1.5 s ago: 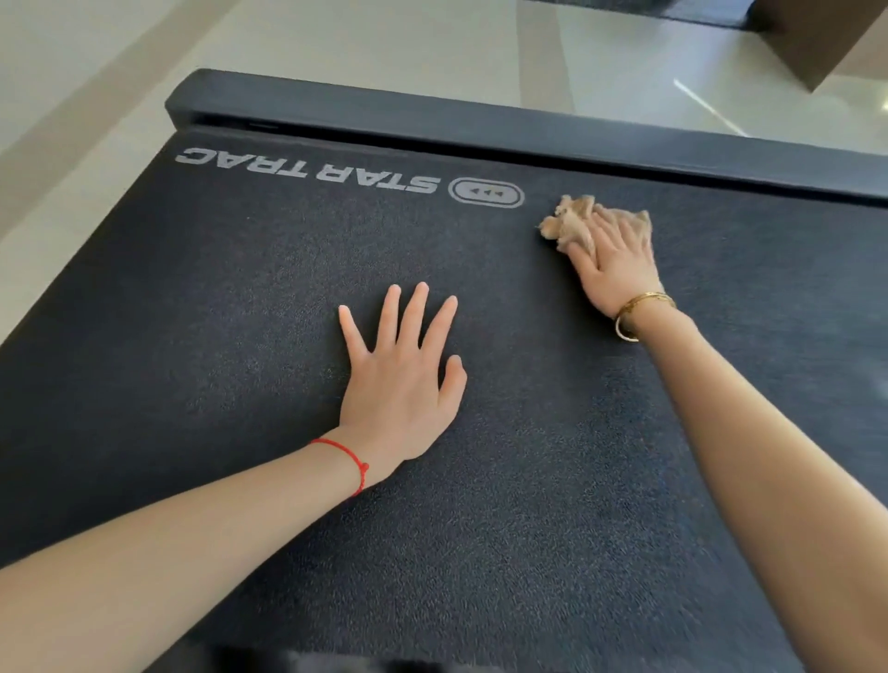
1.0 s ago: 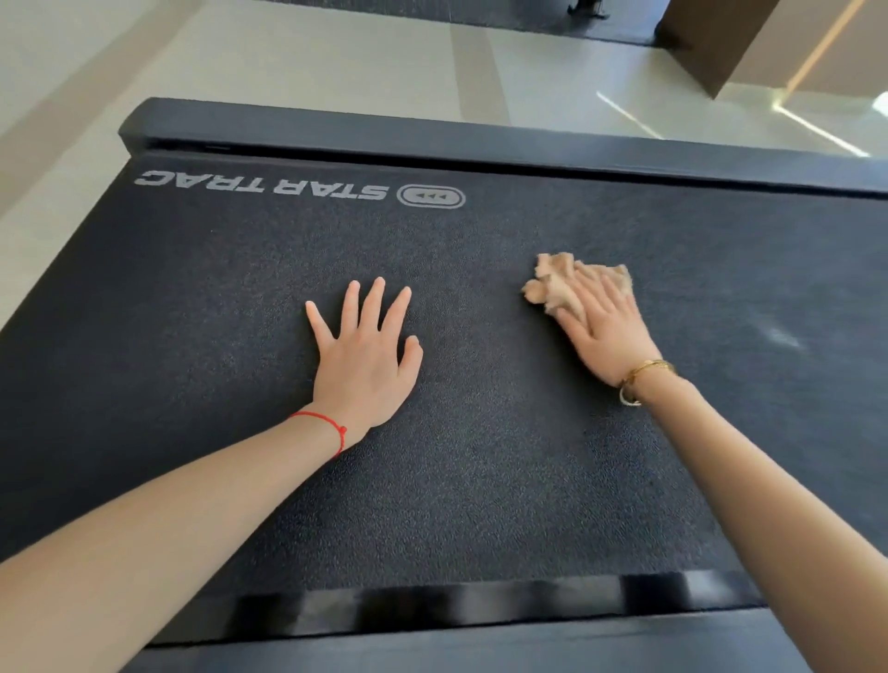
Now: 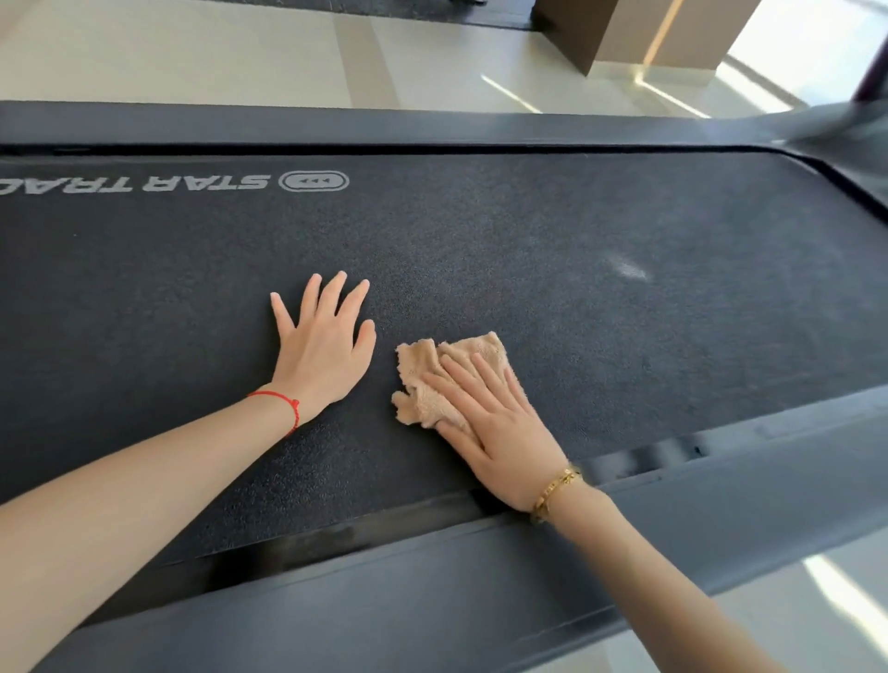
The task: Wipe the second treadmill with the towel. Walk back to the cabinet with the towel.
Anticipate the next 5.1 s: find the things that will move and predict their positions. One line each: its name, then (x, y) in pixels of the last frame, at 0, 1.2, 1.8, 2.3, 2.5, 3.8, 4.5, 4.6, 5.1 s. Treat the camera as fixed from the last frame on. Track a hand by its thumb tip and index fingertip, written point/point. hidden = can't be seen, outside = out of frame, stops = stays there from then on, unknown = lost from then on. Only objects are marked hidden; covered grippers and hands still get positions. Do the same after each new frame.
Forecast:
beige towel: (448, 379) (469, 204) (262, 245) (84, 407) (144, 393) (106, 455) (55, 489) (11, 487) hidden
left hand: (365, 320)/(361, 279) (374, 307)/(361, 271) (180, 359)/(168, 310) outside outside outside outside outside unknown
right hand: (442, 420)/(430, 370) (448, 212)/(453, 192) (243, 268)/(238, 231) (60, 462)/(38, 409) (139, 438)/(125, 386) (129, 475)/(143, 405) (92, 470)/(58, 431) (42, 466)/(7, 423) unknown

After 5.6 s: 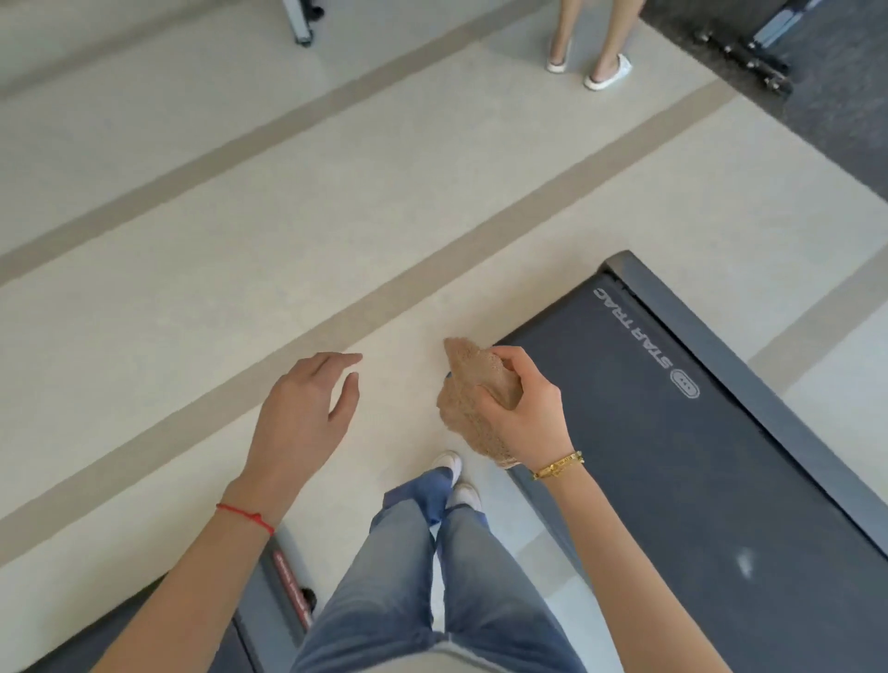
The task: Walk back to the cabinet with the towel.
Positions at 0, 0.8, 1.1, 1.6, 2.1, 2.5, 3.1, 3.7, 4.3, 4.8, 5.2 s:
beige towel: (477, 398) (137, 428) outside outside outside outside outside outside outside outside outside
left hand: (350, 377)/(356, 362) outside outside outside outside outside outside outside outside outside outside
right hand: (477, 388)/(482, 357) (130, 420)/(101, 391) outside outside outside outside outside outside outside outside outside

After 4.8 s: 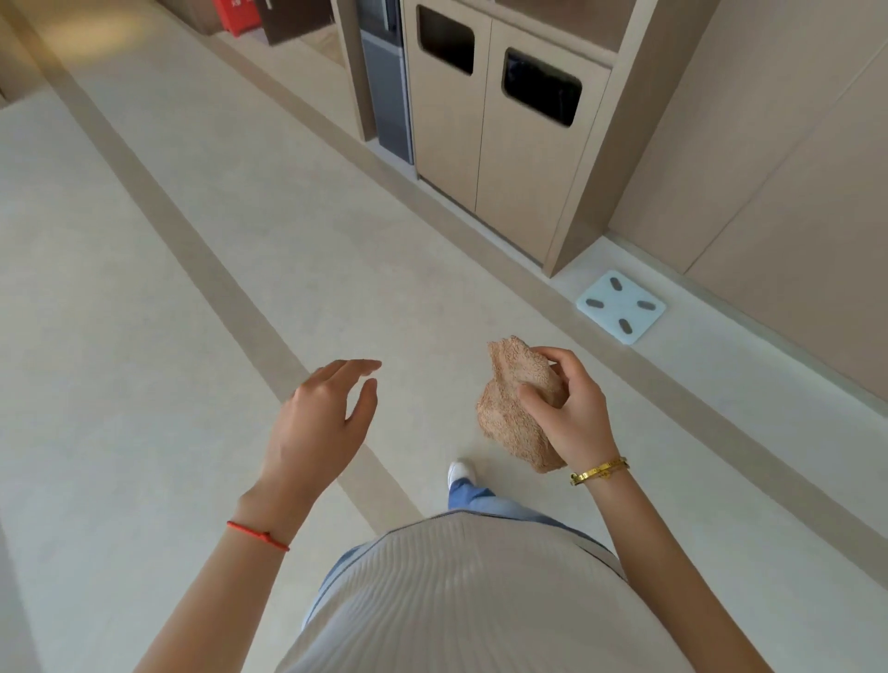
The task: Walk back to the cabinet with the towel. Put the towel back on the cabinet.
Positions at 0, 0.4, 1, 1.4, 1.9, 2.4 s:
beige towel: (522, 401) (504, 211) (476, 62) (493, 30) outside outside
left hand: (367, 384)/(377, 368) (391, 193)/(395, 187) (396, 28)/(403, 28) outside/(437, 1) outside outside
right hand: (519, 389)/(529, 356) (503, 201)/(511, 177) (478, 55)/(487, 37) (497, 24)/(507, 7) outside outside

